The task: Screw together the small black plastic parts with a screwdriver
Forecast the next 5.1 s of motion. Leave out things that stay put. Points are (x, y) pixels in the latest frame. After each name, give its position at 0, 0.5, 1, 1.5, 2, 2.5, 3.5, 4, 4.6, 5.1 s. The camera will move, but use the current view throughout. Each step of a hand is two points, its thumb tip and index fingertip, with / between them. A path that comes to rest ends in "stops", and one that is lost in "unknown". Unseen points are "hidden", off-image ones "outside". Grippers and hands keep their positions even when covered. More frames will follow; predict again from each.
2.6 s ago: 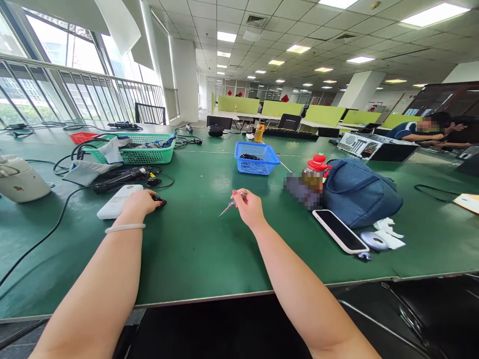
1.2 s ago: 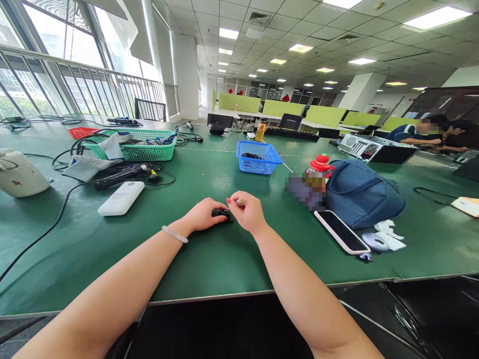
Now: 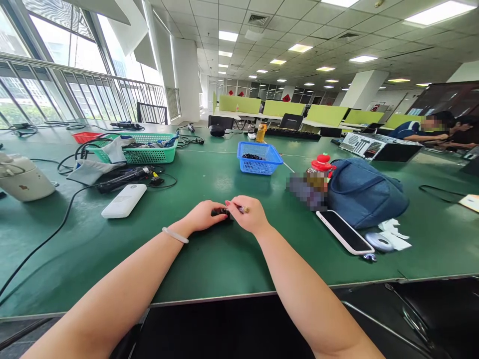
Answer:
small silver screwdriver: (239, 209) (239, 211) (238, 210) (243, 204) (244, 201) (247, 201) (248, 199) stops
black plastic housing: (221, 212) (219, 211) (221, 211) (222, 213) (223, 216) (220, 214) (222, 216) (223, 211) (162, 197) (161, 198)
left hand: (227, 216)/(229, 213) (227, 214)/(228, 211) (226, 218)/(227, 203) (226, 218)/(228, 201) (225, 227)/(230, 207) (225, 221)/(227, 210) (217, 202)/(213, 209) (230, 218)/(233, 208) (164, 201)/(166, 193) (162, 182)/(157, 185)
right hand: (227, 203)/(236, 216) (226, 203)/(234, 217) (226, 204)/(229, 213) (239, 191)/(236, 209) (244, 185)/(240, 203) (248, 184)/(242, 204) unknown

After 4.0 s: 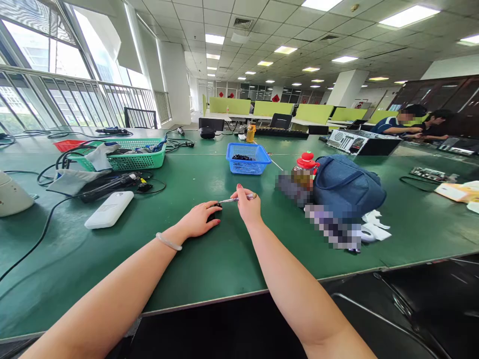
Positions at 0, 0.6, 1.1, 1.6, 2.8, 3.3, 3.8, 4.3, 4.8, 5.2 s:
black plastic housing: (212, 214) (150, 203) (148, 205) (145, 208) (145, 208) (145, 206) (146, 207) hidden hidden hidden
small black plastic clip: hidden (149, 220) (149, 220) (149, 220) (149, 220) (149, 220) (149, 220) (150, 222) (157, 214) (156, 210)
left hand: (220, 221)/(223, 210) (153, 208)/(154, 199) (149, 189)/(144, 192) (136, 190)/(128, 189) unknown

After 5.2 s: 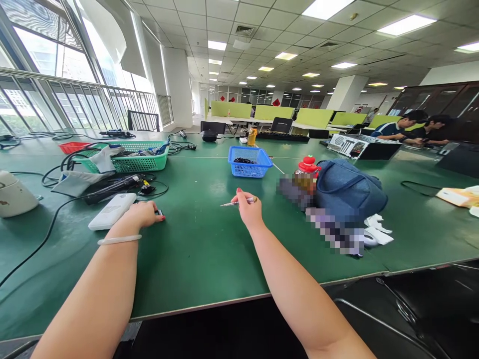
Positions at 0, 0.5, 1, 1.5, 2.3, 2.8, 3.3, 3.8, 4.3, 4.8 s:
small silver screwdriver: (238, 202) (238, 203) (238, 203) (238, 203) (237, 203) (237, 203) (237, 203) (234, 207) (229, 211) (227, 214)
black plastic housing: hidden (145, 202) (145, 202) (148, 205) (147, 204) (149, 204) (178, 210) (211, 217) stops
small black plastic clip: (159, 212) (145, 200) hidden hidden hidden hidden hidden hidden hidden hidden
left hand: (163, 216)/(155, 210) (150, 200)/(144, 196) (153, 202)/(147, 197) (150, 206)/(149, 199) stops
right hand: (237, 188)/(232, 205) (237, 188)/(232, 205) (237, 188)/(232, 205) (237, 188)/(232, 205) (235, 189)/(231, 206) (235, 189)/(231, 206) (235, 189)/(231, 205) (232, 194)/(230, 211) (219, 203)/(221, 218) (217, 207)/(223, 221)

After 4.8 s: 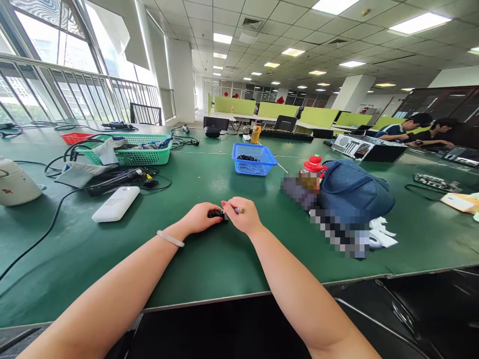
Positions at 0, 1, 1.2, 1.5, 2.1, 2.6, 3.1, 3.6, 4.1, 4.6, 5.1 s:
small silver screwdriver: (232, 210) (234, 211) (234, 211) (231, 212) (240, 205) (238, 208) (236, 209) (226, 221) (231, 215) (233, 213) (236, 210)
right hand: (222, 203)/(228, 217) (224, 202)/(230, 218) (224, 203)/(230, 218) (220, 206)/(229, 219) (237, 190)/(234, 209) (230, 196)/(231, 215) (225, 199)/(230, 218) (214, 213)/(222, 225) (220, 207)/(225, 222) unknown

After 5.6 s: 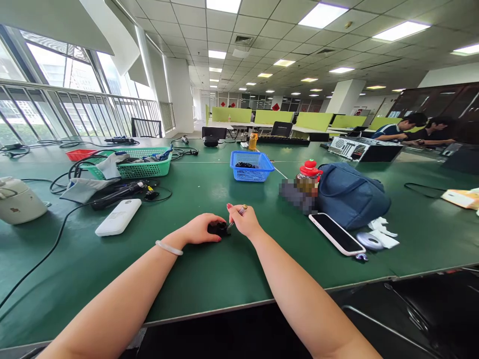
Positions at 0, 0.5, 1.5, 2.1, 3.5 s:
black plastic housing: (219, 228) (218, 228) (218, 226) (200, 213) (152, 214)
left hand: (220, 239)/(226, 224) (219, 235)/(226, 222) (220, 227)/(218, 219) (198, 218)/(202, 210) (154, 205)/(146, 207)

